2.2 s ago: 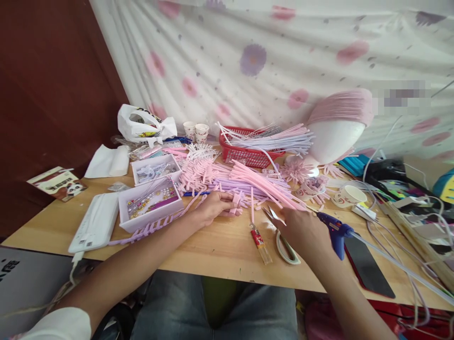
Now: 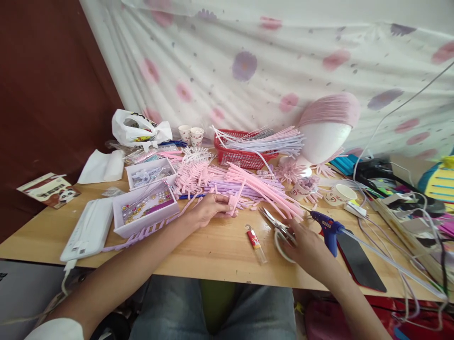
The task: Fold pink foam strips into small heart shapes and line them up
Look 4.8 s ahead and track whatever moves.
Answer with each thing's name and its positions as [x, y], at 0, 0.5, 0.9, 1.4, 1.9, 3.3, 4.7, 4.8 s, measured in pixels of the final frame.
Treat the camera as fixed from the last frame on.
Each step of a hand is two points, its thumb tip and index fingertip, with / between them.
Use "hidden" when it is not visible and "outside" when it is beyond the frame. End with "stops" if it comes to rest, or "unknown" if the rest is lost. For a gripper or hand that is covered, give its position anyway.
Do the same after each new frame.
white-handled scissors: [279, 232] [272, 223] [262, 220] [263, 219] [263, 219] [273, 217] [285, 221] [285, 221]
bunch of short pink strips: [232, 205] [235, 206] [236, 209] [236, 211] [236, 212] [228, 199] [228, 196] [228, 195]
longer pink foam strip: [240, 193] [244, 193] [248, 195] [247, 197] [249, 197] [243, 195] hidden hidden
left hand: [239, 211]/[236, 209] [241, 213]/[238, 210] [241, 217]/[240, 212] [242, 218]/[241, 214] [240, 218]/[241, 214] [234, 203]/[231, 200] [234, 199]/[233, 196] [234, 199]/[233, 196]
right hand: [285, 239]/[282, 227] [257, 226]/[257, 219] [251, 221]/[243, 218] [251, 222]/[253, 227] [252, 224]/[253, 226] [278, 222]/[270, 211] [230, 196]/[233, 196] [229, 197]/[234, 195]

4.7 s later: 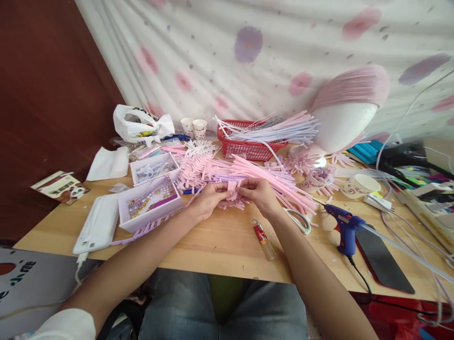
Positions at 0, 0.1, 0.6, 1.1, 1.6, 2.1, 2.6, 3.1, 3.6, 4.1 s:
bunch of short pink strips: [232, 190] [232, 189] [232, 190] [233, 189] [239, 196] [242, 219] [238, 225] stops
short pink foam strip: hidden hidden hidden hidden hidden hidden [227, 216] [230, 205] [231, 195] [229, 179]
left hand: [239, 193]/[238, 190] [238, 193]/[238, 190] [238, 193]/[236, 191] [238, 194]/[237, 193] [244, 194]/[242, 199] [222, 208]/[233, 202] [232, 201]/[231, 203] [224, 205]/[224, 209] [232, 199]/[231, 202] [235, 184]/[232, 185]
right hand: [234, 191]/[238, 190] [233, 192]/[238, 189] [234, 192]/[234, 182] [235, 191]/[234, 183] [242, 195]/[244, 194] [246, 213]/[245, 214] [247, 225]/[239, 217] [242, 207]/[239, 210] [279, 208]/[274, 205] [290, 221]/[289, 211]

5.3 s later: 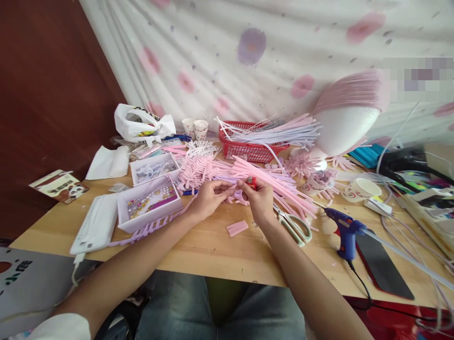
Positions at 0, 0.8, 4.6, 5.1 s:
red lighter: [253, 184] [243, 190] hidden [256, 188]

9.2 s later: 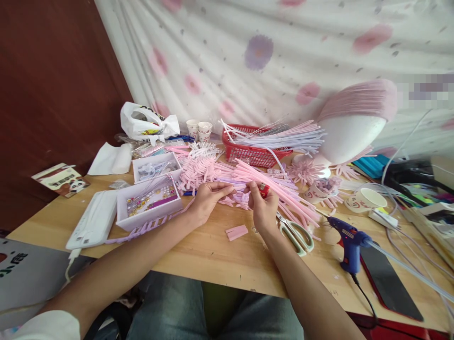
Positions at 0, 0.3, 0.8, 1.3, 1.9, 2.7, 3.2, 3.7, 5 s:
red lighter: [263, 191] [262, 191] [271, 188] [273, 187] [269, 187] [257, 191] hidden hidden [250, 196]
short pink foam strip: [240, 187] [240, 187] [235, 190] [233, 207] stops
short pink foam strip: hidden hidden hidden hidden [233, 209] [235, 191] [232, 180] [236, 184] [236, 185]
left hand: [236, 189]/[235, 188] [238, 190]/[234, 187] [235, 192]/[236, 191] [230, 208]/[231, 208] [233, 214]/[235, 217] [230, 194]/[231, 194] [231, 183]/[228, 181] [234, 186]/[232, 183] [235, 187]/[232, 185]
right hand: [252, 183]/[246, 194] [251, 182]/[248, 194] [257, 179]/[256, 189] [262, 180]/[260, 190] [258, 181]/[256, 192] [241, 187]/[240, 191] unknown

